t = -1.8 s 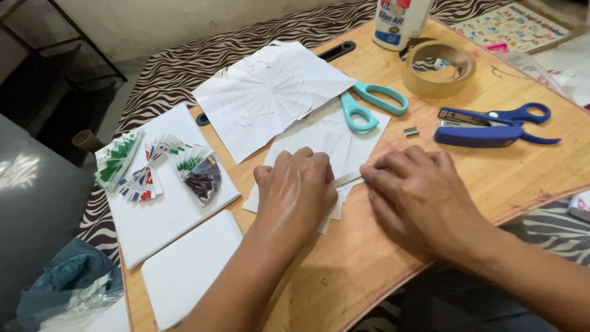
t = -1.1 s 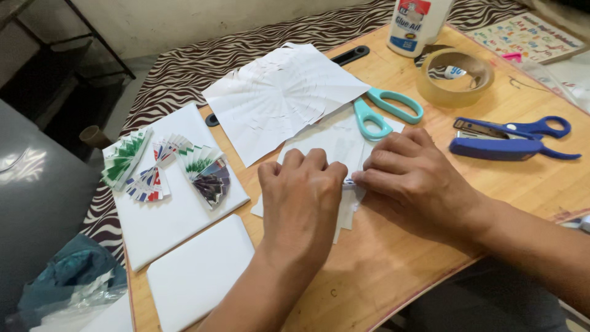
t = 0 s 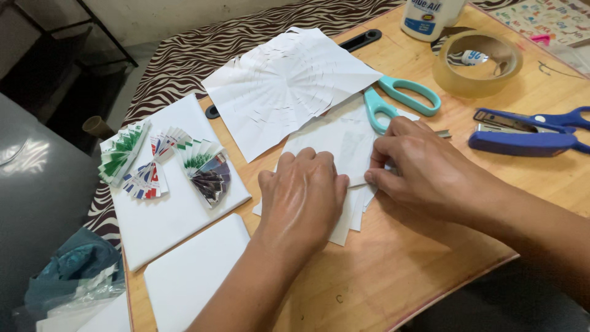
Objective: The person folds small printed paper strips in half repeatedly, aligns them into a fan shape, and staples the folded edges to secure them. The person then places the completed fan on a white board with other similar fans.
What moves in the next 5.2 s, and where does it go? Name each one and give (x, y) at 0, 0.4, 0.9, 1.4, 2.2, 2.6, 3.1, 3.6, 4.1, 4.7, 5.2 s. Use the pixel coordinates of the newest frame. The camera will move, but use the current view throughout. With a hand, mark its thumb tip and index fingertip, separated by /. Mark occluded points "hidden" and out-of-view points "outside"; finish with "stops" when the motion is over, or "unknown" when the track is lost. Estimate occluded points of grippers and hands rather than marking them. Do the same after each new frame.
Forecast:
pleated white paper with red and blue print: (357, 181) (352, 176) (355, 183) (355, 180) (371, 182) (359, 173) (356, 170) (357, 165) (369, 161) (271, 44) (330, 27)
left hand: (344, 181)/(328, 183) (343, 182)/(327, 181) (332, 188)/(312, 184) (310, 192)/(311, 179) (349, 184)/(341, 189) (350, 174)/(350, 180) (353, 174)/(355, 173) (354, 166)/(355, 170) (361, 163)/(364, 170) (265, 47)/(272, 60) (331, 22)/(326, 36)
right hand: (366, 177)/(378, 168) (363, 199)/(348, 171) (398, 211)/(379, 168) (405, 203)/(396, 166) (401, 200)/(396, 164) (371, 179)/(364, 164) (362, 167)/(363, 175) (367, 152)/(368, 169) (381, 149)/(379, 154) (455, 59)/(442, 76) outside/(516, 16)

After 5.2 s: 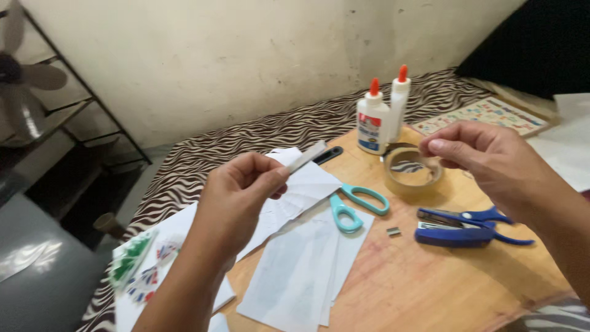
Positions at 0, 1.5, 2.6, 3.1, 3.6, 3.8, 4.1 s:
pleated white paper with red and blue print: (288, 171) (353, 247) (348, 254) (342, 258) (343, 257) (338, 258) (337, 259)
blue stapler: (454, 231) (391, 271) (374, 273) stops
left hand: (288, 168)/(286, 175) (348, 253)/(339, 248) (343, 257)/(334, 255) (346, 263)/(334, 255) (347, 261)/(335, 253) (347, 261)/(336, 256) (347, 262)/(339, 257)
right hand: (436, 142)/(427, 149) (377, 297)/(379, 236) (366, 291)/(359, 243) (373, 293)/(362, 251) (375, 296)/(364, 247) (373, 296)/(362, 251) (373, 295)/(364, 254)

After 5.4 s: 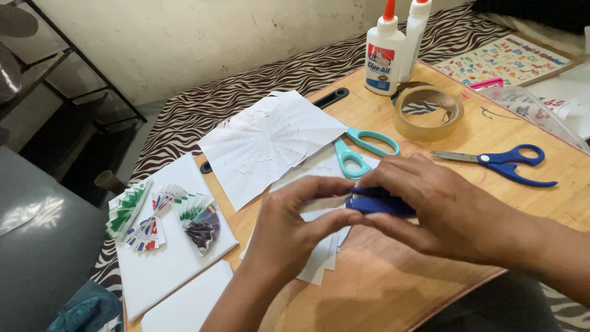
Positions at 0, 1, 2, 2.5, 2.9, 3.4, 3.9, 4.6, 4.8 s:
pleated white paper with red and blue print: (337, 201) (314, 179) (288, 189) (287, 192) (268, 182) (260, 175) (261, 177) (289, 210) (293, 217)
blue stapler: (380, 203) (411, 195) (418, 197) stops
left hand: (357, 217)/(348, 188) (305, 182)/(310, 184) (290, 186)/(298, 186) (288, 187)/(297, 195) (263, 177)/(273, 178) (256, 170)/(261, 173) (257, 172)/(262, 178) (281, 206)/(281, 214) (285, 218)/(284, 224)
right hand: (369, 224)/(367, 194) (386, 195)/(377, 149) (305, 161)/(295, 137) (303, 170)/(302, 160) (295, 184)/(297, 170) (294, 205)/(299, 198) (293, 198)/(300, 195) (306, 195)/(311, 190) (304, 201)/(310, 193)

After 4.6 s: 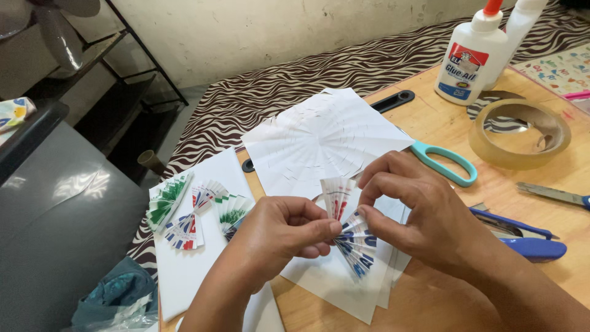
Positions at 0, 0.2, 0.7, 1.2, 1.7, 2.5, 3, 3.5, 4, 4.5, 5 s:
pleated white paper with red and blue print: (345, 231) (350, 239) (349, 242) (349, 242) (350, 253) (342, 219) (360, 217) (364, 204) stops
left hand: (336, 225)/(333, 231) (342, 241)/(337, 244) (339, 241)/(334, 244) (338, 239)/(334, 244) (334, 223)/(334, 229) (330, 206)/(328, 197) (355, 216)/(354, 207) (368, 218)/(362, 202) (372, 219)/(367, 211) (362, 213)/(355, 197) (361, 211)/(361, 197)
right hand: (367, 216)/(374, 211) (366, 223)/(373, 215) (369, 226)/(361, 207) (363, 228)/(355, 209) (367, 228)/(362, 221) (372, 211)/(365, 210) (372, 204)/(367, 205) (376, 189)/(367, 192) (373, 191)/(365, 190) (375, 194)/(370, 180) (375, 193)/(371, 174)

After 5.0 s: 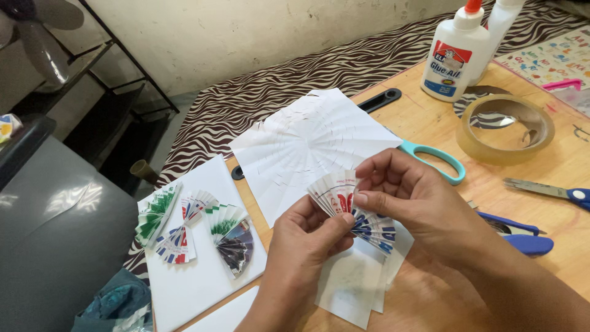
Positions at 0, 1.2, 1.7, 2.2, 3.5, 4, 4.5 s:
pleated white paper with red and blue print: (352, 212) (350, 218) (349, 219) (346, 216) (339, 208) (333, 216) (338, 211)
left hand: (350, 215)/(350, 201) (341, 218)/(320, 188) (338, 214)/(319, 184) (331, 206)/(328, 187) (327, 211)/(309, 178) (322, 201)/(318, 195) (328, 204)/(322, 207)
right hand: (363, 196)/(359, 177) (372, 200)/(358, 188) (375, 211)/(359, 201) (367, 192)/(361, 177) (353, 211)/(351, 204) (355, 220)/(351, 211) (351, 211)/(351, 197)

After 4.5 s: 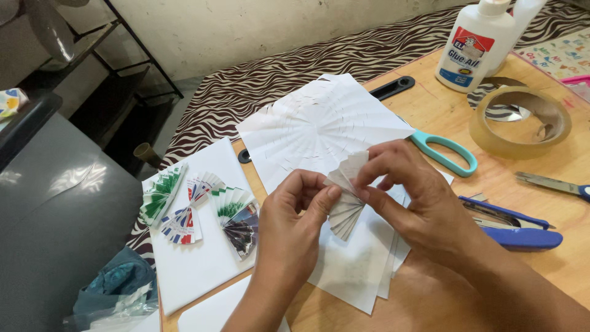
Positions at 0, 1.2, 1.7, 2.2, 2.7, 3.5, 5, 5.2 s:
pleated white paper with red and blue print: (348, 196) (349, 194) (350, 195) (352, 200) (349, 203) (339, 188) (364, 202) (364, 202)
blue stapler: (512, 229) (512, 229) (512, 229) (512, 229) (512, 229) hidden (396, 233) (392, 235)
left hand: (338, 189)/(332, 192) (356, 203)/(328, 171) (342, 210)/(343, 198) (346, 212)/(341, 193) (341, 207)/(339, 197) (324, 197)/(322, 189) (356, 222)/(356, 216) (358, 224)/(356, 216)
right hand: (362, 196)/(363, 182) (355, 210)/(366, 196) (359, 205)/(365, 195) (359, 209)/(365, 199) (353, 215)/(361, 204) (407, 200)/(397, 175) (401, 266)/(396, 217) (397, 264)/(399, 226)

